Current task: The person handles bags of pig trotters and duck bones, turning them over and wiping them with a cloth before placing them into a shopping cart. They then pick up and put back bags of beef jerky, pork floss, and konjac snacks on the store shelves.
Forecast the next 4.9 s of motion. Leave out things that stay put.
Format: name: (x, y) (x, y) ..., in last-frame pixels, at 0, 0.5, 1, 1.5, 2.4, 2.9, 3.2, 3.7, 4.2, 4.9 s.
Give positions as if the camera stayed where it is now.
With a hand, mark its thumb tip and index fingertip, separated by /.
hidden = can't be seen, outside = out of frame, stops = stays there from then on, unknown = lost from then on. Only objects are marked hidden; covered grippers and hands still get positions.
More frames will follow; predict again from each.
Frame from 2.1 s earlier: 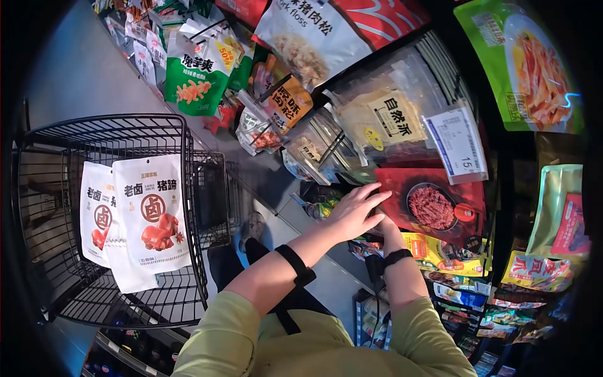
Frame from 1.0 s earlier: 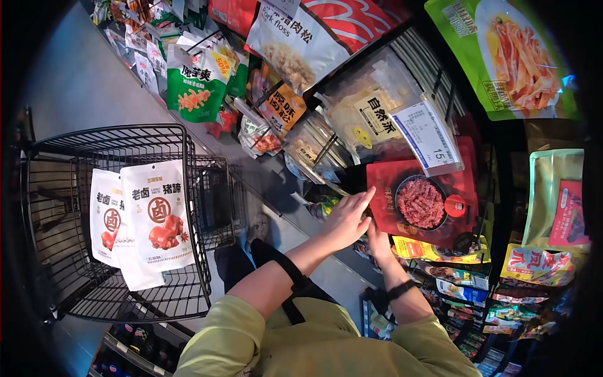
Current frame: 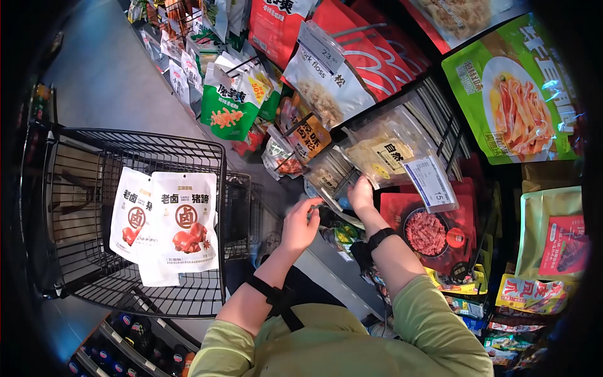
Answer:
black wire shopping cart: (139, 224) (139, 224) (139, 224) (139, 224) (116, 215) (111, 212) (99, 193) (87, 173) (86, 166) (96, 151)
left hand: (318, 211)/(319, 200) (314, 217)/(317, 209) (314, 228)/(316, 221) (298, 242)/(301, 235) (111, 290)/(107, 282) (97, 276)/(95, 273) (84, 260)/(85, 261) (68, 233)/(70, 235) (64, 216)/(66, 220) (57, 218)/(61, 223)
right hand: (351, 186)/(359, 180) (351, 181)/(350, 176) (342, 192)/(347, 189) (344, 186)/(348, 182) (250, 229)/(263, 209) (194, 205)/(200, 195) (168, 172)/(178, 158) (146, 203)/(157, 171) (140, 185)/(148, 167) (162, 220)/(173, 208)

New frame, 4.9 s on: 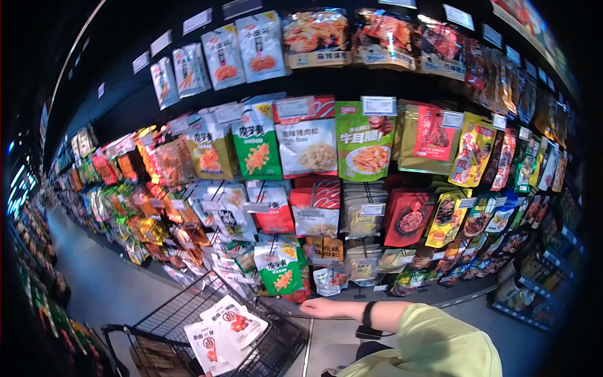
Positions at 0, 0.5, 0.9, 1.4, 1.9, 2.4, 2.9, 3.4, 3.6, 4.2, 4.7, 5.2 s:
black wire shopping cart: (212, 335) (230, 308) (199, 286) stops
left hand: (209, 372)/outside (231, 311)/(225, 305) (336, 193)/(332, 173) (348, 145)/(341, 138) (321, 155)/(314, 146) (297, 142)/(276, 129) (286, 136)/(277, 127) (277, 149)/(267, 137) (253, 157)/(241, 147) (239, 137)/(238, 133) (237, 144)/(230, 136) (237, 148)/(229, 140)
right hand: (301, 310)/(301, 309) (394, 189)/(392, 181) (388, 150)/(400, 140) (389, 143)/(384, 139) (398, 154)/(404, 138) (325, 139)/(342, 125) (332, 124)/(331, 124) (330, 139)/(337, 127) (329, 159)/(328, 148) (267, 136)/(288, 127) (265, 144)/(276, 126) (265, 149)/(280, 128)

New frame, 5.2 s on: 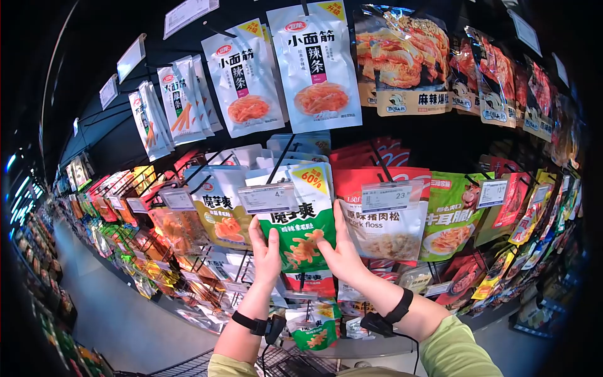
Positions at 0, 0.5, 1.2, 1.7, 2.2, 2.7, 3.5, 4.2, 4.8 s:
black wire shopping cart: (193, 368) (193, 368) (193, 368) outside (151, 376) (148, 360) (119, 300) stops
left hand: (273, 230)/(258, 214) (268, 263)/(247, 242) outside outside outside outside (205, 220)/(186, 201) (198, 220)/(187, 200) (195, 199)/(197, 188)
right hand: (320, 240)/(339, 203) (328, 269)/(334, 235) (293, 369)/(287, 367) outside/(266, 374) outside/(222, 376) (245, 333)/(243, 324) (236, 212)/(251, 197) (234, 216)/(241, 208) (235, 209)/(248, 193)

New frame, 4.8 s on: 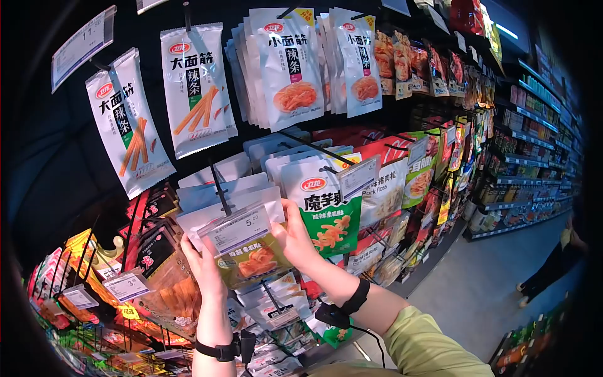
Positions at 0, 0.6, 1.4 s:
left hand: (205, 238)/(191, 226) (219, 252)/(194, 233) (227, 256)/(193, 238)

